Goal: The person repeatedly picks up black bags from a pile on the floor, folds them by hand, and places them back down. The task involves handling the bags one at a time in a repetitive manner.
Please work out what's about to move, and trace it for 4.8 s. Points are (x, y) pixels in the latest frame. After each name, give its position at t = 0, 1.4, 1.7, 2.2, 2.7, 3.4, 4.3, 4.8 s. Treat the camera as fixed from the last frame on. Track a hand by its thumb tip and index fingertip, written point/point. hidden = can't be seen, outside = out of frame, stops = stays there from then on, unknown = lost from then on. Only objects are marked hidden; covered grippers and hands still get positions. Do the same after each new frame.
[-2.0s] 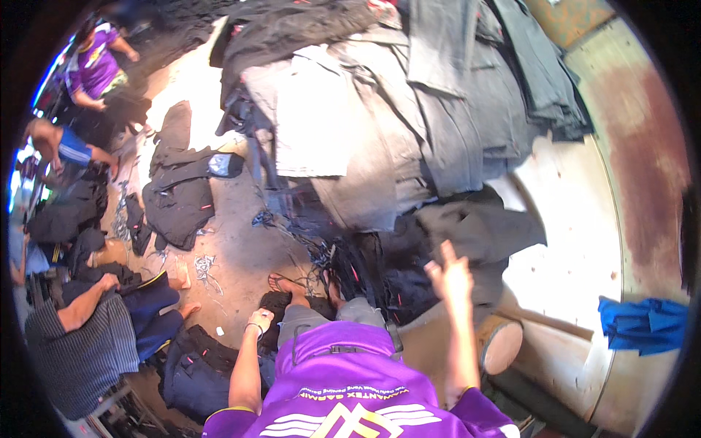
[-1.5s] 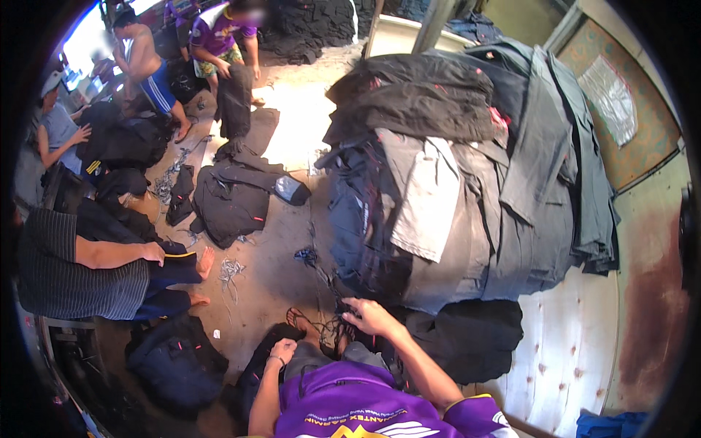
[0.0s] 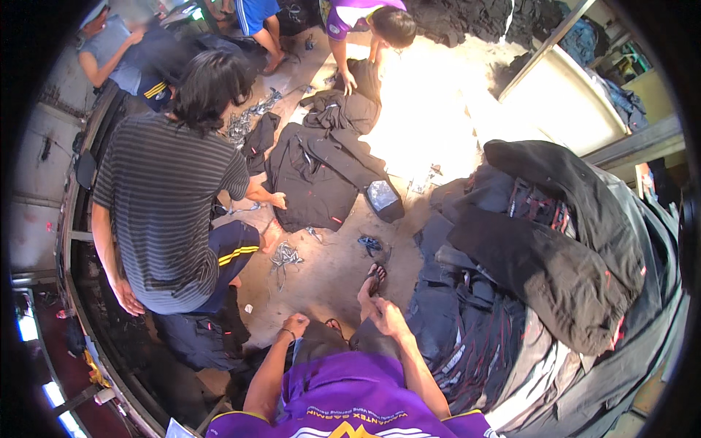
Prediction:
bunch of black trousers: (311, 181) (312, 192) (314, 191) (324, 221) (347, 287) (510, 402) (496, 396) (496, 396)
black trousers with shiny pocket: hidden hidden hidden hidden hidden hidden outside (335, 433)
left hand: (308, 319)/(305, 319) (332, 215)/(326, 201) (312, 198)/(306, 187) (299, 238)/(298, 232) (315, 300)/(320, 291) outside/(489, 425) outside (319, 436)/(324, 424)
right hand: (367, 307)/(369, 298) (398, 330)/(400, 331) (395, 332)/(397, 334) (334, 312)/(359, 299) (321, 356)/(344, 327) outside/(567, 431) outside (359, 432)/(361, 423)

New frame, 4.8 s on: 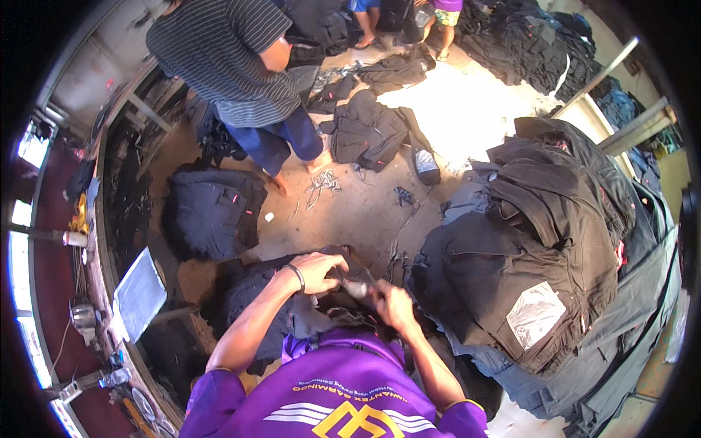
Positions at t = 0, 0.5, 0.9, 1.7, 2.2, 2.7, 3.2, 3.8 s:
black trousers with shiny pocket: (345, 290) (349, 274) (362, 263) (380, 245) (377, 226) (358, 202) (340, 326) (369, 320)
left hand: (329, 282)/(340, 269) (297, 266)/(295, 258) (303, 244)/(307, 235) (331, 228)/(331, 212) (314, 190)/(320, 188) (287, 216)/(289, 215) (275, 320)/(289, 316) (344, 300)/(366, 292)
right hand: (373, 296)/(377, 289) (400, 263)/(405, 256) (403, 233)/(413, 232) (416, 224)/(427, 224) (442, 225)/(436, 217) (407, 249)/(408, 237) (389, 379)/(397, 361) (395, 374)/(401, 355)

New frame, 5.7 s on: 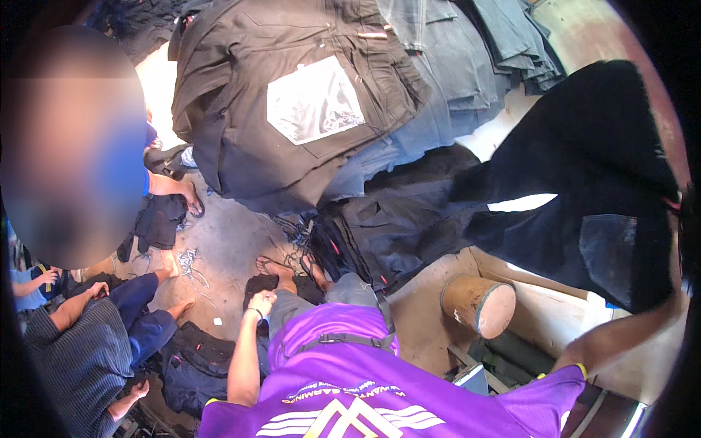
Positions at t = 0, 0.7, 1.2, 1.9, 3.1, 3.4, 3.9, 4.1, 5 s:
black trousers with shiny pocket: (301, 99) (301, 99) (296, 97) (234, 169) (173, 165) (185, 264) (219, 310) (220, 310) (261, 290)
left hand: (273, 298)/(273, 297) (263, 294)/(264, 294) (286, 270)/(283, 270) (254, 279)/(259, 282) (185, 262)/(181, 248) (179, 282)/(170, 285) (202, 328)/(196, 325) (206, 335)/(201, 334) (226, 316)/(225, 317)

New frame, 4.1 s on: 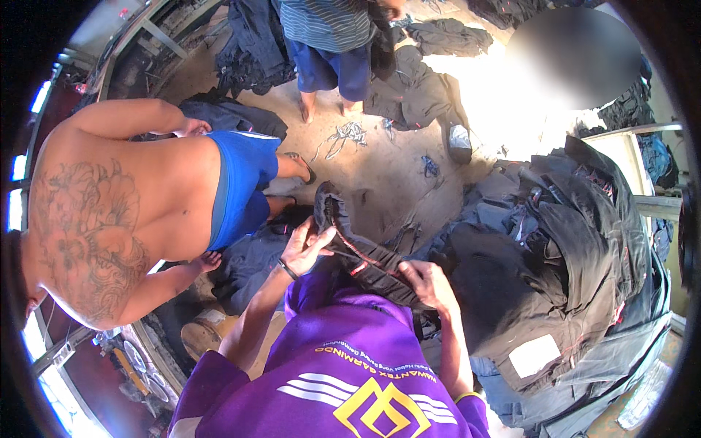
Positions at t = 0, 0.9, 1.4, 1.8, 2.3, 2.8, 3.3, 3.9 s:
black trousers with shiny pocket: (364, 254) (384, 290) (341, 271) (341, 273) (347, 287) (349, 294) (343, 295) (346, 281)
left hand: (329, 233)/(321, 214) (361, 267)/(355, 259) (322, 314)/(323, 306) (317, 318)/(315, 304) (302, 310)/(305, 301) (300, 303)/(309, 294) (299, 307)/(307, 296) (302, 286)/(307, 275)
right hand: (404, 264)/(406, 272) (423, 313)/(429, 309) (432, 296)/(428, 286) (434, 293)/(424, 284) (406, 342)/(403, 332) (392, 357)/(393, 343) (396, 353)/(395, 338) (415, 319)/(412, 310)

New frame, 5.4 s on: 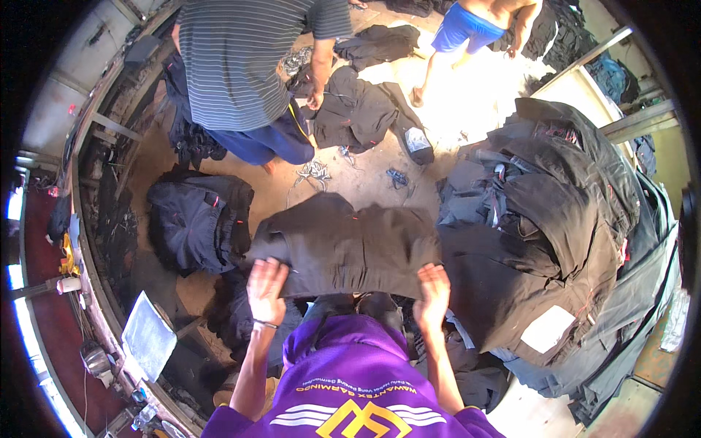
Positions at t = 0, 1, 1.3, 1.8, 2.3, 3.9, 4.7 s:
black trousers with shiny pocket: (345, 250) (412, 178) (343, 299) (361, 334) (470, 385) stops
black trousers with shiny pocket: (520, 296) (520, 296) (520, 296) (520, 296) (520, 296) (533, 281) (402, 212)
left hand: (271, 298)/(278, 278) (282, 233)/(287, 212) (280, 304)/(282, 304) (320, 352)/(330, 347) (429, 354)/(435, 333) (297, 301)/(293, 305) (320, 171)/(309, 135)
right hand: (425, 299)/(422, 282) (508, 238)/(513, 212) (402, 324)/(401, 322) (375, 381)/(387, 342) outside (554, 349)/(558, 357) (394, 332)/(393, 314)

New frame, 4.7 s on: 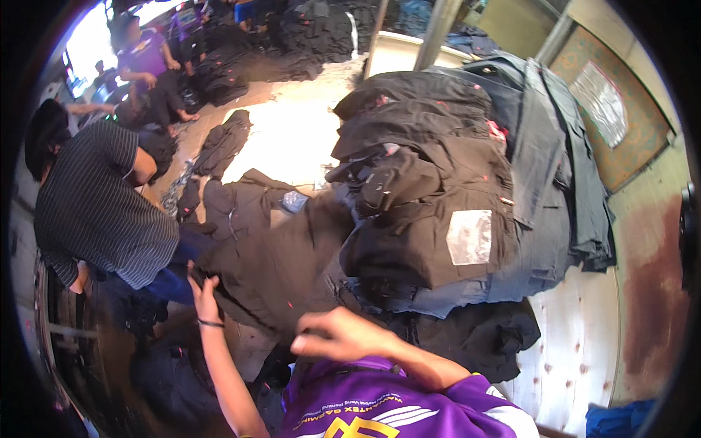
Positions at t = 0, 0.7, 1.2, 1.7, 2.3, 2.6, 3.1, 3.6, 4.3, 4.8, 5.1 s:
black trousers with shiny pocket: (279, 268) (305, 346) (240, 275) (322, 368) (327, 378) (284, 302) (329, 384) (376, 364) (604, 346) (477, 345) (477, 345)
left hand: (213, 280)/(193, 260) (272, 375)/(265, 376) (152, 299)/(149, 278) (265, 392)/(271, 387) (276, 404)/(280, 400) (158, 360)/(150, 333) (272, 413)/(279, 406) (386, 419)/(388, 353) (312, 376)/(310, 378) (301, 369)/(302, 370) (294, 360)/(293, 362)
right hand: (301, 350)/(305, 339) (364, 343)/(360, 337) (310, 175)/(307, 167) (383, 348)/(377, 345) (398, 358)/(397, 351) (377, 211)/(365, 198) (400, 377)/(396, 375) (413, 375)/(399, 350) (617, 356)/(627, 335) (386, 367)/(392, 352) (481, 260)/(493, 256)

